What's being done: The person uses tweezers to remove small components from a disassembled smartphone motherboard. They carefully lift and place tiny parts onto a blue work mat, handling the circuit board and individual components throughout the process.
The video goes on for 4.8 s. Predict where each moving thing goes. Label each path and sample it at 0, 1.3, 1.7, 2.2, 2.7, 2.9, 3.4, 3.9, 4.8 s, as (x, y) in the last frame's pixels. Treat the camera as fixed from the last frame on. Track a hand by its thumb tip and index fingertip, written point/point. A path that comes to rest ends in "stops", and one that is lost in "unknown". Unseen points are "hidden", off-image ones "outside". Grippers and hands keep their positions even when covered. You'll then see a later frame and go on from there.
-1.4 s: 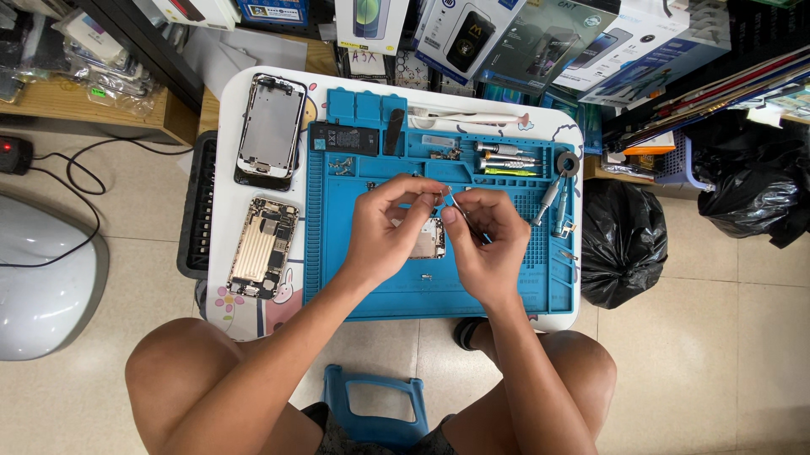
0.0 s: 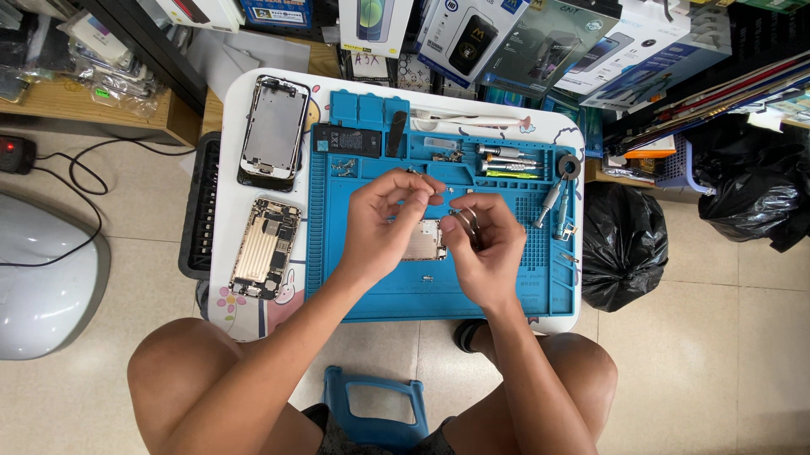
metal tweezers: (471, 226) (510, 217) (520, 223) (518, 212) (521, 217) (520, 218) (517, 217) (488, 223) (473, 223)
small black circuit board: (454, 214) (480, 193) (490, 195) (490, 186) (493, 192) (490, 193) (487, 191) (459, 200) (437, 216)
left hand: (425, 194)/(435, 193) (386, 198)/(405, 193) (337, 179)/(342, 181) (338, 171)/(339, 174) (342, 164)/(338, 176) (339, 165)/(339, 177) (341, 167)/(344, 171) (406, 187)/(398, 197) (430, 216)/(436, 222)
right hand: (446, 217)/(451, 210) (475, 204)/(475, 208) (485, 207)/(484, 212) (485, 197)/(483, 202) (487, 202)/(487, 207) (484, 201)/(485, 206) (482, 202)/(483, 205) (457, 211)/(451, 221) (440, 216)/(436, 214)

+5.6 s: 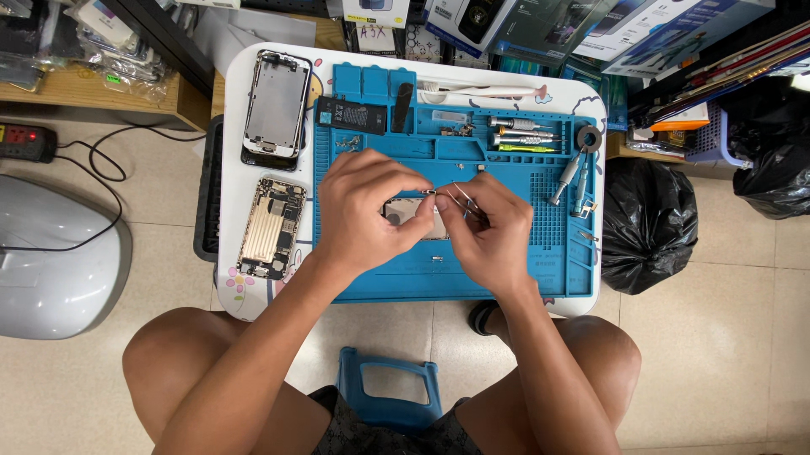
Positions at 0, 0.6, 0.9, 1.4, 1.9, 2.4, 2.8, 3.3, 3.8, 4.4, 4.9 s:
metal tweezers: (470, 207) (467, 213) (469, 214) (474, 213) (472, 212) (465, 220) (459, 222) (461, 222) (469, 215) (473, 212) (476, 212)
left hand: (430, 195)/(430, 189) (422, 198)/(422, 195) (423, 196)/(424, 195) (426, 194)/(426, 194) (432, 193)/(427, 192) (430, 196)/(425, 193) (424, 197)/(422, 193) (421, 197)/(426, 194) (417, 199)/(423, 195) (414, 199)/(422, 191) (424, 195)/(425, 189)
right hand: (443, 192)/(436, 194) (438, 201)/(430, 203) (437, 201)/(430, 201) (440, 199)/(435, 198) (440, 196)/(435, 194) (435, 201)/(431, 198) (431, 203)/(425, 199) (432, 203)/(427, 199) (432, 201)/(429, 200) stops

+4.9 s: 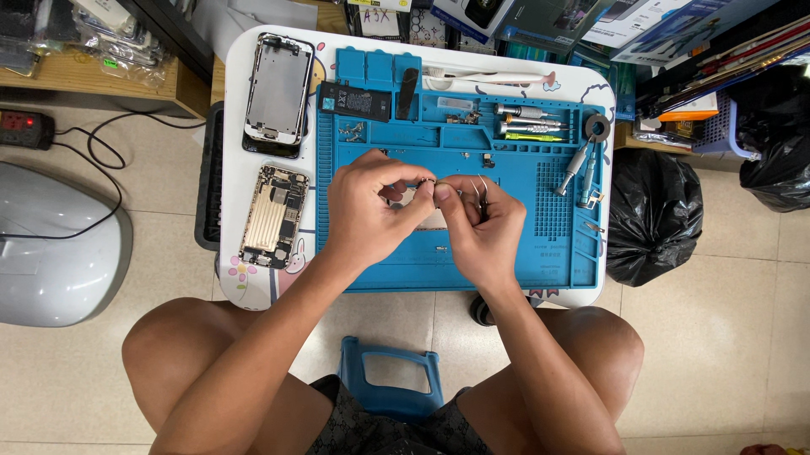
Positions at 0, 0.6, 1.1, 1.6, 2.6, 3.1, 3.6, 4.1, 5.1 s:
left hand: (430, 185)/(431, 179) (434, 190)/(437, 181) (436, 185)/(438, 172) (428, 187)/(435, 175) (430, 189)/(433, 176) (430, 186)/(435, 170) (424, 175)/(443, 166) (431, 177)/(435, 163) (425, 178)/(430, 185)
right hand: (442, 186)/(439, 190) (440, 188)/(439, 193) (445, 183)/(442, 187) (439, 185)/(436, 189) (439, 184)/(436, 188) (445, 180)/(441, 184) (435, 181)/(434, 189) (436, 184)/(446, 215) (439, 195)/(442, 214)

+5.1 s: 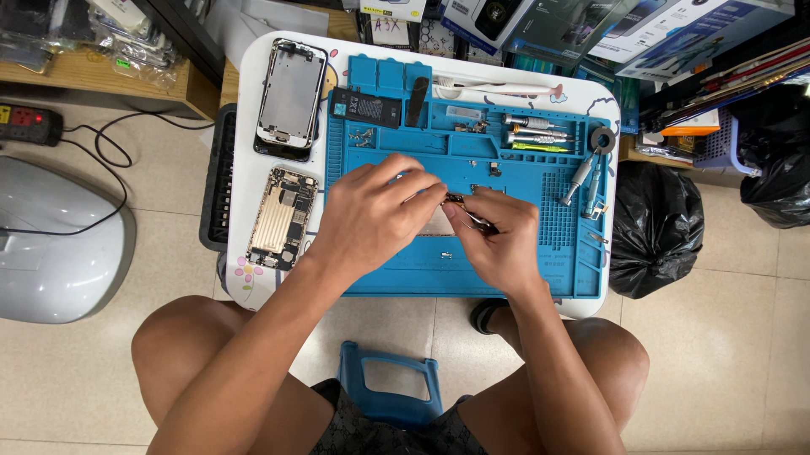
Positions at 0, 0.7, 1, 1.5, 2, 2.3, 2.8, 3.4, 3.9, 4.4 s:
right hand: (450, 205)/(451, 223) (454, 202)/(447, 210) (453, 204)/(451, 220) (460, 196)/(455, 215) (452, 195)/(449, 213) (451, 198)/(446, 213) (449, 202)/(450, 220) (451, 195)/(465, 232) (452, 192)/(462, 231) (447, 198)/(442, 210)

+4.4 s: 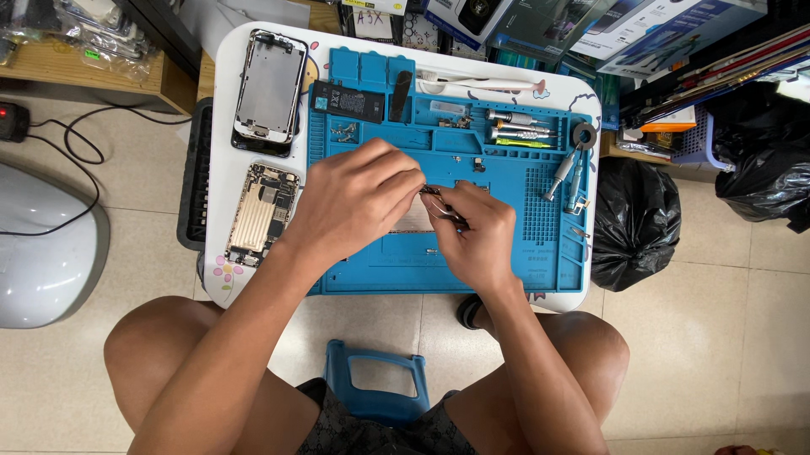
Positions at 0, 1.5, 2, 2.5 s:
metal tweezers: (453, 216) (485, 215) (505, 202) (500, 196)
small black circuit board: (430, 191) (454, 190) (477, 176) (472, 171)
left hand: (415, 176)/(419, 184) (375, 120)/(382, 142) (357, 114)/(363, 117) (340, 122)/(337, 133)
right hand: (431, 194)/(426, 205) (451, 192)/(441, 216) (475, 184)/(463, 206) (469, 179)/(465, 214)

